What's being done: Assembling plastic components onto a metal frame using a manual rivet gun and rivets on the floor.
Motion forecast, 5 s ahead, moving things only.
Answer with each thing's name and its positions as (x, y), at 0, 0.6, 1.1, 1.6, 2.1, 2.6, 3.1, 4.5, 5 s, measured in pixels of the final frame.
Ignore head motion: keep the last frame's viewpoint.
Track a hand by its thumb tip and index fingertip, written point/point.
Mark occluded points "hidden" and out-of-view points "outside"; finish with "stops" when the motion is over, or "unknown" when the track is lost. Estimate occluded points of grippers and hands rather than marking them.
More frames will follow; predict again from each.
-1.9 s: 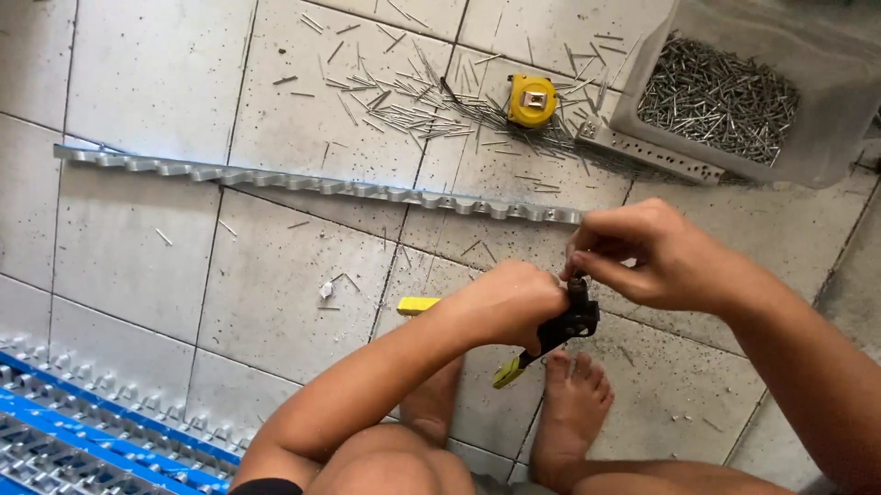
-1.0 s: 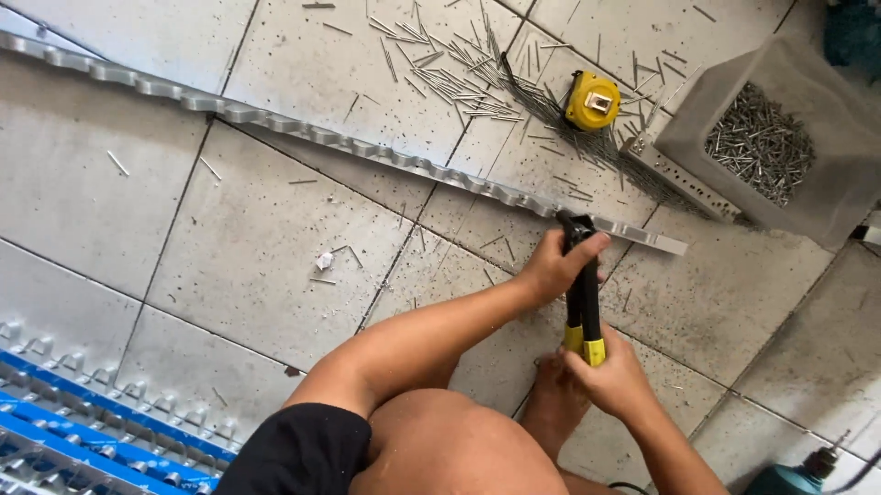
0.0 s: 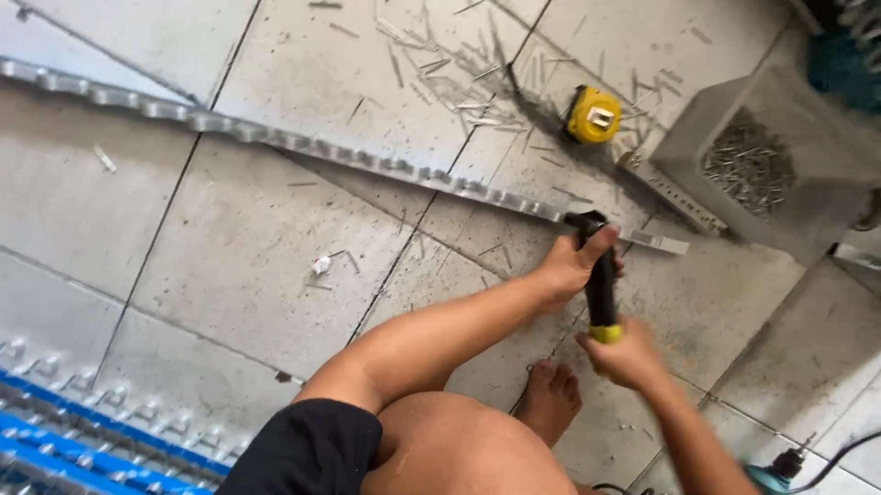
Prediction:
black rivet gun with yellow handles: (602, 286) (585, 300) (600, 307) (595, 290) (590, 258) (596, 311) (578, 333) (565, 336) (562, 336)
left hand: (614, 222)/(618, 258) (594, 235)/(601, 273) (599, 241)/(609, 272) (606, 250)/(610, 272) (592, 284)/(592, 244) (577, 335)/(584, 292) (558, 361)/(567, 322) (541, 340)/(551, 318) (538, 347)/(552, 324)
right hand: (579, 343)/(595, 345) (564, 362)/(580, 354) (597, 377)/(596, 347) (571, 345)/(583, 348) (757, 156)/(756, 139) (754, 147)/(759, 125) (703, 151)/(697, 132) (639, 270)/(634, 260) (614, 282)/(610, 273)

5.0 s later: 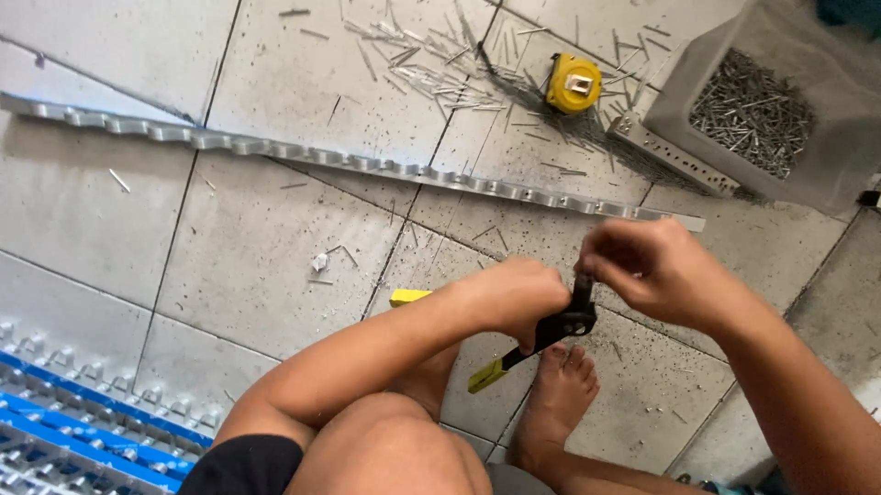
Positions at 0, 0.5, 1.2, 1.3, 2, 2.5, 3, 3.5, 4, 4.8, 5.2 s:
black rivet gun with yellow handles: (546, 331) (568, 277) (579, 277) (583, 274) (574, 268) (574, 274) (574, 269) (581, 246) (534, 301) (553, 316) (561, 314)
long blue and silver metal rail with wavy strip: (351, 162) (351, 162) (351, 162) (351, 162) (351, 162) (380, 186) (384, 195) (420, 205) (443, 153) (412, 112) (412, 112)
left hand: (521, 344)/(535, 319) (586, 249)/(571, 259) (550, 224)/(578, 251) (558, 225)/(583, 241) (555, 206)/(580, 245) (563, 205)/(588, 243) (563, 207)/(584, 242) (586, 285)/(570, 236) (540, 338)/(525, 287) (552, 344)/(546, 302) (534, 326)/(542, 293)
right hand: (587, 273)/(583, 263) (553, 359)/(559, 323) (582, 355)/(602, 341) (581, 342)/(602, 340) (558, 339)/(572, 330) (559, 346)/(581, 332) (561, 327)/(569, 318) (639, 296)/(648, 276) (597, 215)/(610, 190) (731, 61)/(732, 48) (606, 239)/(608, 232)

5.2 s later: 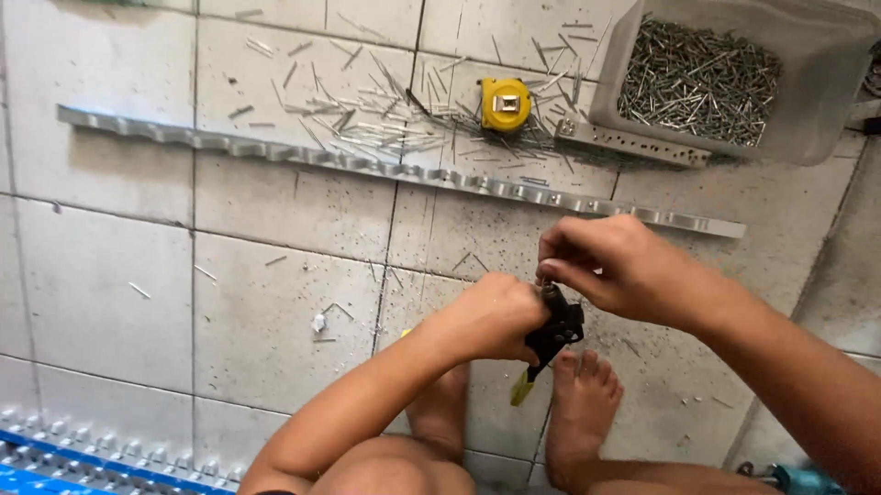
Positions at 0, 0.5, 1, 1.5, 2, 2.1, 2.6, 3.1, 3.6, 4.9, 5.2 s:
black rivet gun with yellow handles: (548, 341) (559, 292) (578, 283) (586, 270) (602, 259) (599, 269) (575, 283) (595, 299) (592, 286) (495, 328) (524, 319)
long blue and silver metal rail with wavy strip: (402, 170) (402, 170) (395, 175) (409, 169) (399, 172) (403, 176) (425, 166) stops
left hand: (523, 357)/(525, 323) (585, 335)/(561, 301) (508, 237)/(501, 210) (508, 250)/(506, 210) (521, 249)/(506, 201) (520, 252)/(511, 203) (557, 219)/(582, 238) (554, 242)/(587, 266) (559, 238)/(583, 259) (505, 357)/(499, 317) (529, 352)/(523, 303)
right hand: (553, 268)/(551, 261) (581, 369)/(582, 295) (548, 339)/(566, 337) (555, 327)/(580, 334) (603, 316)/(621, 306) (603, 325)/(628, 318) (597, 348)/(603, 328) (607, 375)/(621, 351) (607, 360)/(616, 344) (661, 102)/(656, 76) (667, 100)/(662, 89)

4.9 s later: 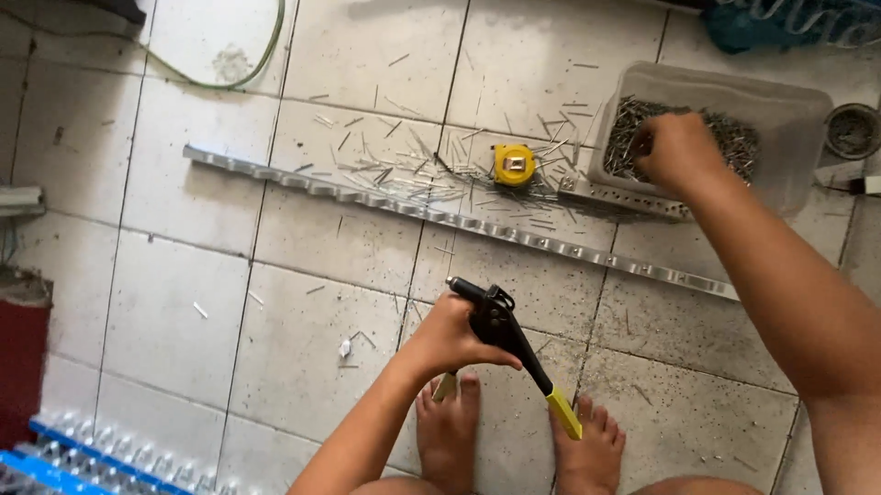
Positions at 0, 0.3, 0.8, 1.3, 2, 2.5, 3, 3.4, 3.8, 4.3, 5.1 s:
black rivet gun with yellow handles: (507, 340) (533, 336) (561, 362) (554, 368) (579, 295) (588, 286) (597, 296) (599, 296) (589, 314) (594, 320) (628, 336)
long blue and silver metal rail with wavy strip: (461, 223) (461, 223) (461, 223) (461, 223) (456, 212) (454, 213) (446, 218) (439, 217) (468, 229) stops
left hand: (515, 365)/(510, 331) (537, 365)/(532, 323) (542, 364)/(543, 346) (529, 370)/(538, 354) (515, 271)/(503, 240) (525, 289)/(525, 244) (533, 286)/(518, 238) (534, 290)/(518, 240) (555, 252)/(588, 277) (547, 265)/(585, 292) (600, 265)/(630, 300)
right hand: (648, 167)/(643, 147) (650, 163)/(646, 155) (577, 302)/(564, 293) (564, 308)/(566, 313) (582, 328)/(583, 324) (591, 312)/(594, 315) (607, 330)/(605, 335) (605, 321)/(610, 345) (609, 382)/(623, 376) (607, 394)/(622, 384) (620, 379)/(638, 387)

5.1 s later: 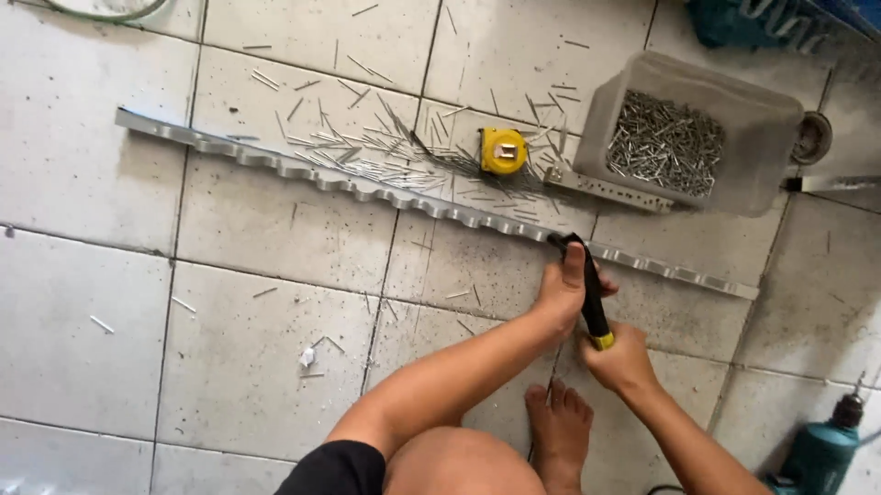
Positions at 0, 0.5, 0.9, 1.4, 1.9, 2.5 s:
black rivet gun with yellow handles: (591, 300) (583, 287) (504, 326) (530, 320) stops
left hand: (571, 235)/(594, 267) (595, 313)/(582, 272) (502, 350)/(486, 312) (517, 331)/(510, 307) (524, 309)/(501, 307) (513, 328)/(502, 307)
right hand: (580, 339)/(594, 343) (653, 375)/(669, 393) (604, 137)/(602, 121) (548, 246)/(538, 243) (542, 262)/(535, 253) (544, 262)/(536, 261)

